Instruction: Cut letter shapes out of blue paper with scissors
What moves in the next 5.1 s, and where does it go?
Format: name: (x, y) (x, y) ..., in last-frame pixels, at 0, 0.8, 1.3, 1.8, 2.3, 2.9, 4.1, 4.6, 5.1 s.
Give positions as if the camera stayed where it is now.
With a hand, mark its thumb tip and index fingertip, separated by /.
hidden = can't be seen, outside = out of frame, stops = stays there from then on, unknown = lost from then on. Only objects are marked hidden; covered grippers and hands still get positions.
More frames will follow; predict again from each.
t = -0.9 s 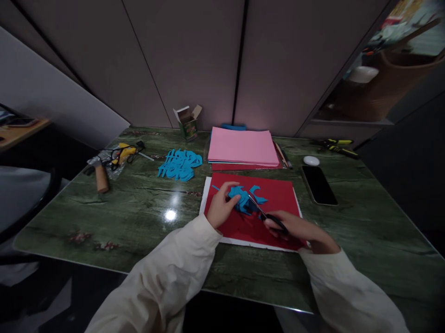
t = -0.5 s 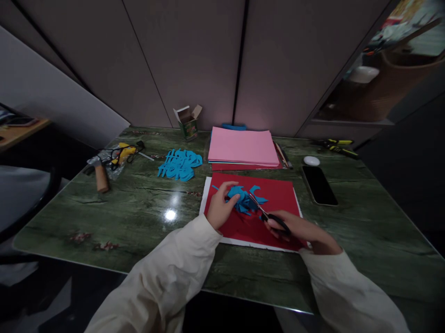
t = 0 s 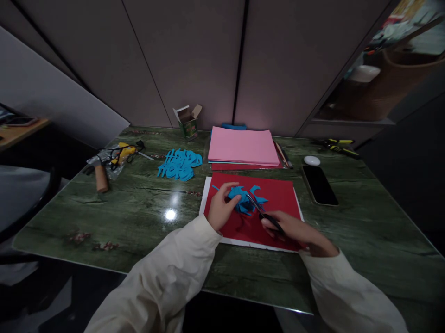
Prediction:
black-handled scissors: (263, 215) (261, 213) (261, 213) (268, 220) (269, 203) (290, 195) (283, 197) (271, 203) (284, 193)
partly cut blue paper piece: (240, 198) (242, 201) (242, 201) (242, 199) (249, 207) (263, 203) (256, 206) (252, 209) (255, 199)
left hand: (241, 196)/(240, 185) (246, 202)/(243, 190) (246, 203)/(243, 190) (242, 197)/(237, 183) (251, 211)/(250, 201) (250, 210)/(249, 205) (253, 224)/(257, 206) (250, 226)/(256, 208) (229, 187)/(232, 183)
right hand: (260, 221)/(267, 231) (258, 220)/(266, 229) (258, 221)/(266, 230) (271, 228)/(274, 235) (260, 211)/(261, 206) (274, 198)/(277, 195) (271, 205)/(272, 199) (264, 213)/(262, 205) (272, 198)/(272, 194)

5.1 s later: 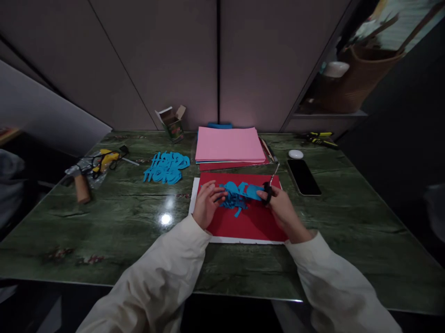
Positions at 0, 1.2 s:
black-handled scissors: (269, 187) (251, 198)
left hand: (215, 186)/(219, 182) (233, 199)/(231, 202)
right hand: (258, 193)/(259, 189) (242, 205)/(243, 207)

